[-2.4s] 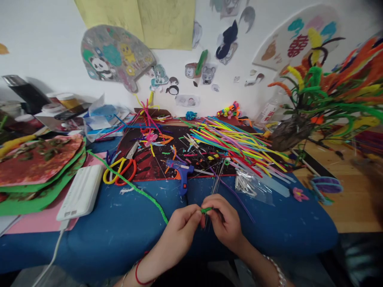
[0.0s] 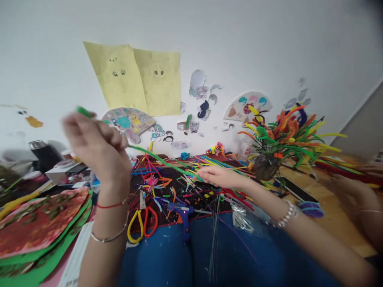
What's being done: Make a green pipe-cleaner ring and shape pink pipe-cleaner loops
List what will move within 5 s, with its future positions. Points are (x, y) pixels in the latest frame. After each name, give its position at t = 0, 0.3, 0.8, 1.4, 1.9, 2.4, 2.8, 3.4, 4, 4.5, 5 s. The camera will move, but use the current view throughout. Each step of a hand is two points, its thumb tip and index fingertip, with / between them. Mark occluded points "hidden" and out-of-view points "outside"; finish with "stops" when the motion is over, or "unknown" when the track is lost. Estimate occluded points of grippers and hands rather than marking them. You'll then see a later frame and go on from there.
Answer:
green twisted pipe cleaner: (180, 170) (201, 190) (184, 184) (177, 206) (184, 212) (197, 165) (194, 157) (194, 151) (198, 186) (208, 207) (218, 213)
left hand: (60, 104)/(96, 111) (158, 148)/(155, 151) (171, 155)/(171, 165) (189, 172)/(182, 177) (200, 185)/(192, 190) (147, 151)/(152, 157) (138, 154)/(141, 151) (127, 147)/(129, 153) (150, 147)/(155, 149) (190, 165)/(187, 166) (199, 170)/(192, 177)
right hand: (197, 169)/(191, 175) (214, 192)/(211, 199) (202, 176)/(198, 177) (182, 198)/(181, 199) (203, 160)/(201, 152) (251, 140)/(248, 141) (250, 145)/(250, 145) (250, 143)/(248, 148) (237, 144)/(240, 146) (203, 169)/(197, 169) (205, 174)/(202, 179)

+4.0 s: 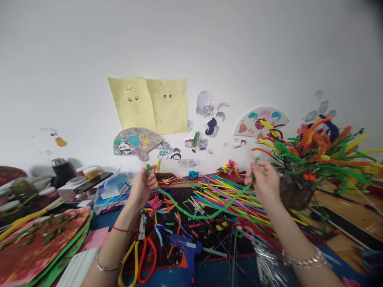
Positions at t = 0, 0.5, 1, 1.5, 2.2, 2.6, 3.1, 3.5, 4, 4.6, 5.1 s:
green twisted pipe cleaner: (203, 218) (216, 257) (232, 270) (218, 258) (214, 239) (215, 243) (216, 242) (220, 249) (217, 246) (221, 252) (225, 253)
left hand: (150, 167)/(156, 169) (192, 190)/(189, 191) (202, 197)/(196, 206) (203, 202)/(202, 204) (201, 202)/(200, 206) (202, 203)/(198, 210) (200, 207)/(196, 213) (203, 205)/(199, 210) (195, 210)/(193, 218) (190, 189)/(190, 192) (196, 197)/(197, 209)
right hand: (251, 163)/(255, 166) (209, 196)/(202, 195) (211, 203)/(208, 210) (208, 208)/(207, 219) (207, 211)/(213, 227) (207, 211)/(214, 227) (205, 212)/(208, 227) (204, 207)/(203, 216) (203, 213)/(199, 215) (211, 191)/(208, 192) (207, 199)/(203, 198)

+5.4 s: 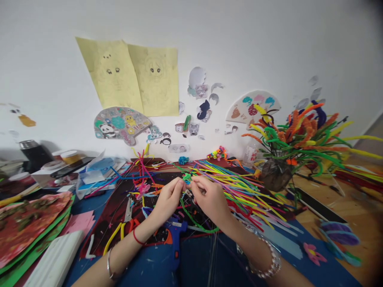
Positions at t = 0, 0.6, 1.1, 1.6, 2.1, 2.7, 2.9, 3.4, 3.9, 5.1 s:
green twisted pipe cleaner: (206, 231) (203, 227) (202, 225) (200, 224) (202, 224) (197, 229) (196, 229) (198, 224) stops
left hand: (183, 181)/(182, 194) (180, 178)/(183, 174) (185, 184)/(186, 187) (184, 180)/(184, 182) (186, 182)/(183, 185) (183, 185)/(180, 190) (179, 188)/(176, 193) (185, 186)/(181, 188) (186, 183)/(181, 188) (183, 186)/(182, 191)
right hand: (192, 183)/(189, 181) (190, 185)/(185, 181) (191, 186)/(188, 186) (195, 175)/(187, 179) (192, 183)/(188, 189) (188, 191)/(185, 191) (185, 194)/(183, 197) (186, 194)/(181, 192) (187, 192)/(184, 190) (192, 183)/(188, 186)

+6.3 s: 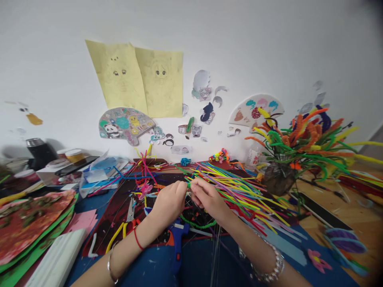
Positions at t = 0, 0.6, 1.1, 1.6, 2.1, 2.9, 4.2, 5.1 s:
green twisted pipe cleaner: (202, 227) (195, 227) (191, 258) (186, 271) (178, 255) (188, 266) (179, 269) (179, 201)
left hand: (179, 191)/(184, 198) (191, 183)/(190, 192) (176, 170)/(173, 182) (183, 177)/(178, 189) (175, 169)/(174, 181) (177, 169)/(168, 184) (184, 184)/(189, 184) (160, 161)/(161, 164)
right hand: (191, 185)/(193, 194) (209, 169)/(207, 177) (199, 180)/(199, 191) (190, 186)/(188, 194) (192, 181)/(188, 191) (194, 186)/(191, 188) (194, 183)/(191, 181) (207, 169)/(206, 180)

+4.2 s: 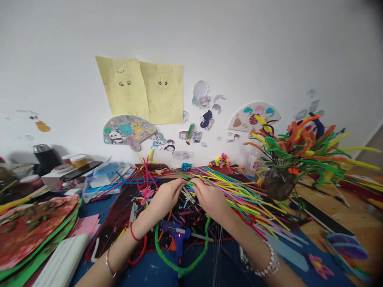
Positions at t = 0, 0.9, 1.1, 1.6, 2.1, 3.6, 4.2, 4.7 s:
green twisted pipe cleaner: (181, 271) (181, 205) (181, 202) (187, 194) (198, 140) (176, 143) (191, 145) (189, 196)
left hand: (186, 188)/(190, 187) (163, 166)/(164, 169) (163, 165)/(163, 170) (161, 171)/(164, 178) (188, 188)/(189, 181) (179, 186)/(178, 186) (176, 173)/(176, 175) (162, 165)/(156, 173)
right hand: (195, 187)/(192, 185) (207, 173)/(206, 184) (209, 171)/(213, 183) (219, 168)/(228, 179) (224, 175)/(231, 187) (205, 184)/(212, 191) (215, 169)/(210, 174) (222, 168)/(221, 175)

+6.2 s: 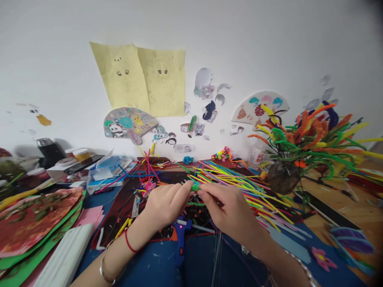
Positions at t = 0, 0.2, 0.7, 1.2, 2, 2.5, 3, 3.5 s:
green twisted pipe cleaner: (196, 205) (196, 204) (196, 199) (199, 193) (197, 193) (197, 205) (199, 213) (209, 236)
left hand: (190, 192)/(192, 185) (188, 191)/(189, 187) (192, 191)/(190, 191) (192, 194)/(194, 195) (189, 194)/(191, 196) (188, 189)/(191, 184) (191, 199)/(195, 196) (199, 209)/(191, 216)
right hand: (201, 192)/(197, 196) (200, 191)/(194, 193) (200, 187)/(194, 192) (204, 189)/(205, 200) (202, 189)/(200, 203) (200, 188)/(191, 182) (202, 197)/(194, 199) (208, 206)/(203, 210)

